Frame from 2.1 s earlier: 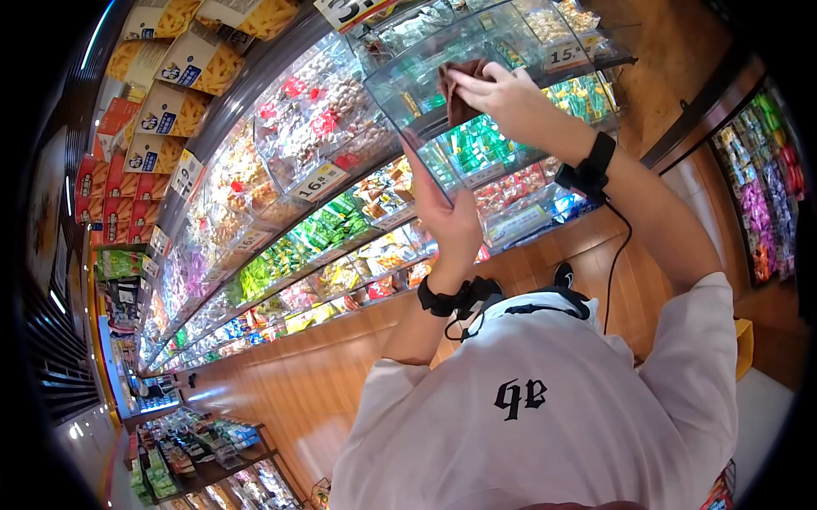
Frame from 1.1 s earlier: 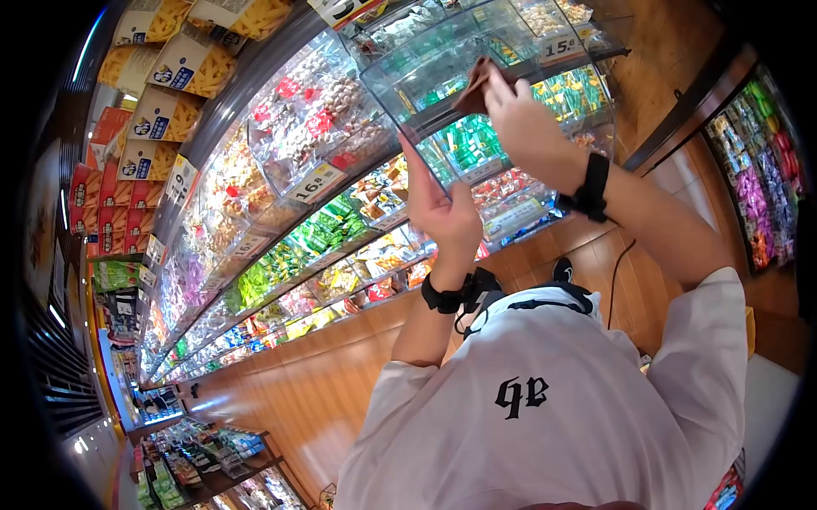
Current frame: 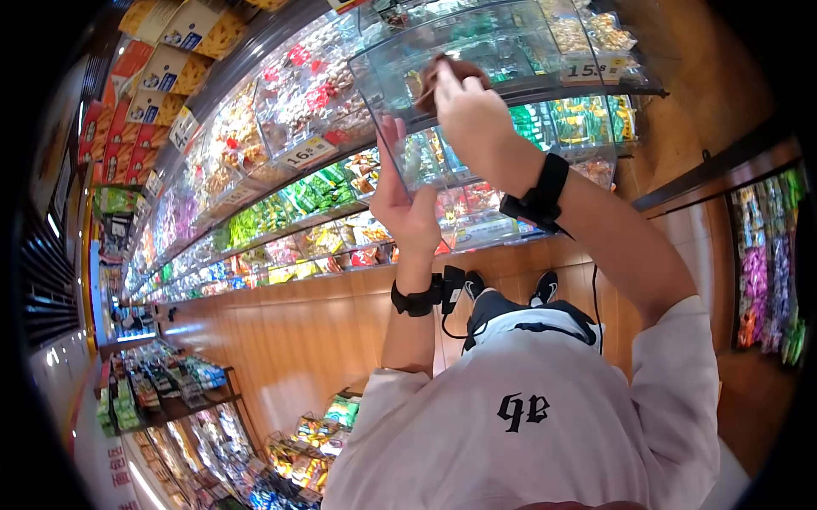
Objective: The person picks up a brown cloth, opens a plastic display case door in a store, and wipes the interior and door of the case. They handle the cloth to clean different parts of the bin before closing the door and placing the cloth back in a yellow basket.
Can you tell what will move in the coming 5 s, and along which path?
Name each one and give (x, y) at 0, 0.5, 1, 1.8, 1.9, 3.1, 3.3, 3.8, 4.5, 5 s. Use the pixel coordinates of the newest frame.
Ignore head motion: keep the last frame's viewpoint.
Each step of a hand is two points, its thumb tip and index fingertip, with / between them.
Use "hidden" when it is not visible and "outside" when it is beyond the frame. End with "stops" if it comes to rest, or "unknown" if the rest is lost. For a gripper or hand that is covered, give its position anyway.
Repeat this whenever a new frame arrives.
brown cloth: (447, 79) (411, 92) (435, 97) (432, 94) (440, 106) (503, 79) (475, 113) (502, 156) (502, 156) (524, 157)
clear plastic display bin: (462, 105) (466, 111) (456, 105) (465, 107) (465, 108) (465, 109) (467, 107) (434, 134) (473, 127) (477, 119)
right hand: (459, 117)/(452, 89) (445, 106)/(415, 88) (453, 128)/(424, 107) (459, 117)/(424, 94) (465, 126)/(427, 106) (524, 116)/(511, 82) (504, 142)/(477, 106) (481, 451)/(466, 425) (506, 467)/(519, 457) (541, 188)/(533, 163)

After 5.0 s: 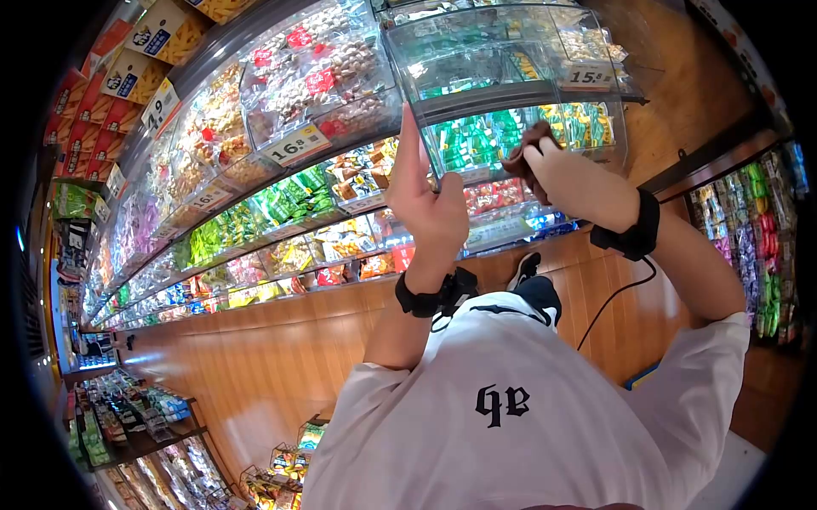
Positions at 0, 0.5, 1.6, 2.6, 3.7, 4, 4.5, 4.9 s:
brown cloth: (529, 156) (478, 199) (519, 222) (513, 220) (522, 199) (531, 170) (528, 97) (525, 100)
clear plastic display bin: (508, 108) (506, 110) (466, 142) (471, 129) (508, 105) (511, 101) (503, 105) (505, 125)
right hand: (545, 186)/(536, 162) (485, 229)/(481, 228) (511, 213)/(500, 193) (504, 218)/(505, 214) (540, 204)/(545, 204) (539, 159)/(542, 160) (534, 129)/(526, 109) (524, 89)/(525, 86)

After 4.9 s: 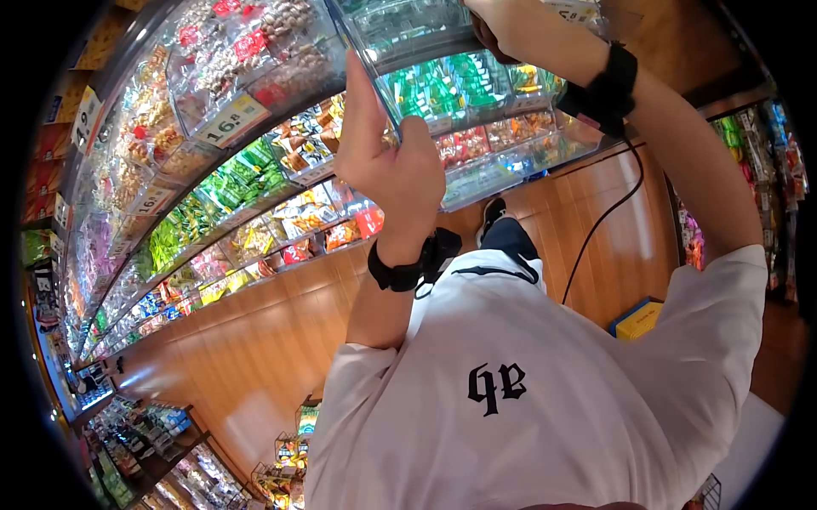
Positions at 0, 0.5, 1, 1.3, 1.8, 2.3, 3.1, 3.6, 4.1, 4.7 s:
brown cloth: (490, 38) (495, 33) (515, 121) (485, 37) (482, 66) (481, 135) (461, 114) (425, 77) (389, 32) (446, 145)
clear plastic display bin: (472, 61) (466, 74) (470, 74) (478, 76) (480, 80) (481, 78) (474, 47) (471, 47) (463, 30) (468, 30)
right hand: (489, 26)/(490, 23) (481, 1)/outside (502, 101)/(493, 92) (465, 2)/(470, 17) (474, 44)/(484, 46) (462, 100)/(472, 107) (460, 117)/(450, 111) (433, 91)/(427, 90) (399, 43)/(383, 34) (447, 153)/(444, 157)

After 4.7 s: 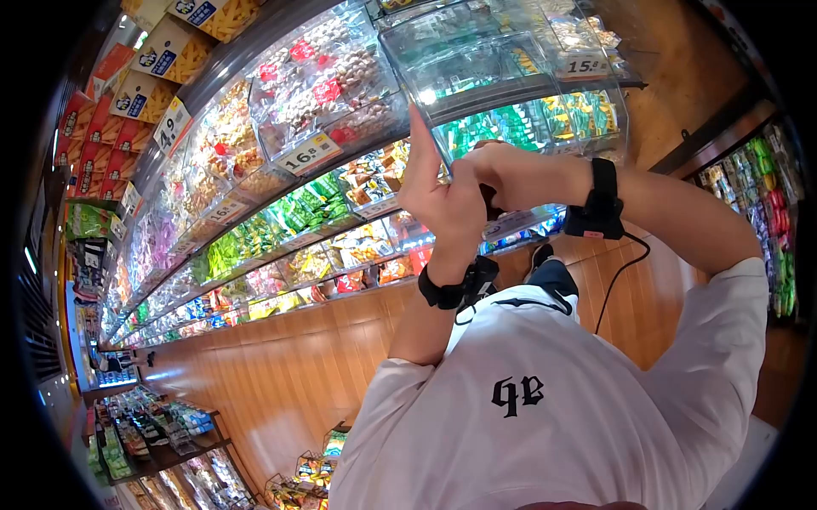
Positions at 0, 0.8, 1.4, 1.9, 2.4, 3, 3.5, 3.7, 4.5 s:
brown cloth: (489, 189) (543, 171) (543, 193) (537, 189) (553, 173) (525, 144) (540, 142) (515, 146) (448, 156)
clear plastic display bin: (500, 92) (503, 96) (499, 87) (517, 91) (514, 82) (488, 69) (510, 72) (488, 67) (494, 77)
left hand: (451, 162)/(411, 109) (451, 161)/(404, 109) (447, 156)/(400, 101) (428, 133)/(385, 85) (503, 189)/(468, 182) (457, 139)/(434, 138) (455, 134)/(429, 141) (452, 134)/(426, 142) (448, 126)/(442, 116)
right hand: (490, 196)/(487, 199) (556, 176)/(558, 171) (546, 188)/(552, 165) (565, 201)/(560, 162) (585, 177)/(564, 143) (540, 170)/(552, 120) (581, 152)/(582, 141) (541, 152)/(547, 145) (478, 188)/(485, 156)

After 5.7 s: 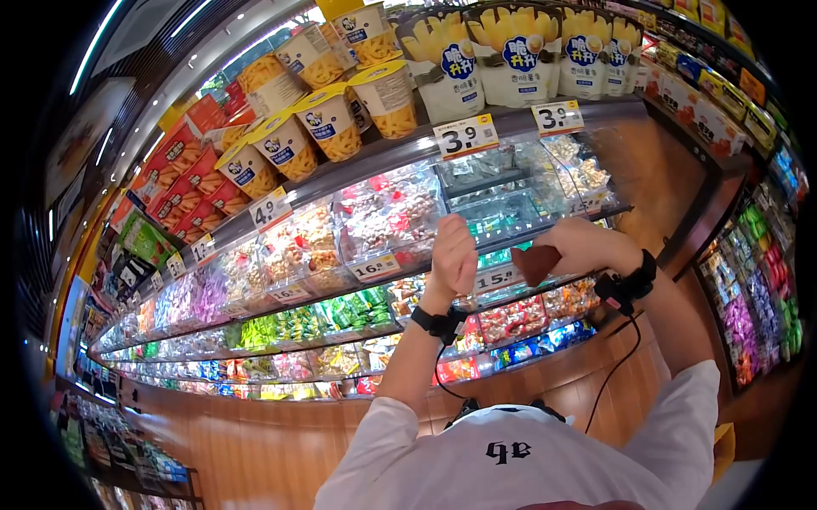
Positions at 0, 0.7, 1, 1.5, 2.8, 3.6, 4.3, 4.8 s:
brown cloth: (535, 263) (530, 268) (536, 271) (544, 271) (519, 270) (488, 280) (480, 281) (514, 263)
clear plastic display bin: (504, 232) (497, 230) (496, 232) (502, 232) (500, 226) (496, 226) (509, 224) (510, 214)
right hand: (548, 277)/(545, 259) (541, 282)/(533, 268) (546, 290)/(548, 273) (555, 291)/(559, 267) (530, 283)/(529, 264) (500, 296)/(500, 282) (493, 296)/(498, 279) (521, 286)/(515, 267)

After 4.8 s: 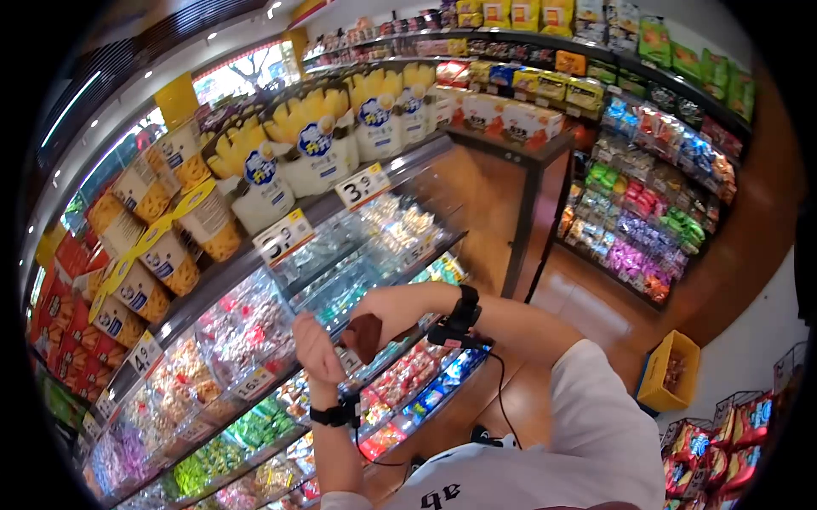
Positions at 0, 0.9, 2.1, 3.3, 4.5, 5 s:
brown cloth: (364, 337) (382, 317) (342, 355) (366, 342) (380, 330) (371, 330)
clear plastic display bin: (342, 296) (347, 297) (360, 296) (366, 305) (355, 302) (342, 315)
left hand: (333, 341)/(328, 343) (326, 340)/(320, 346) (328, 337)/(320, 340) (326, 342)/(321, 347) (314, 343)/(309, 323) (324, 332)/(320, 338)
right hand: (378, 353)/(367, 339) (398, 330)/(395, 315) (367, 359)/(362, 345) (394, 348)/(380, 332) (398, 325)/(388, 318) (386, 334)/(376, 322)

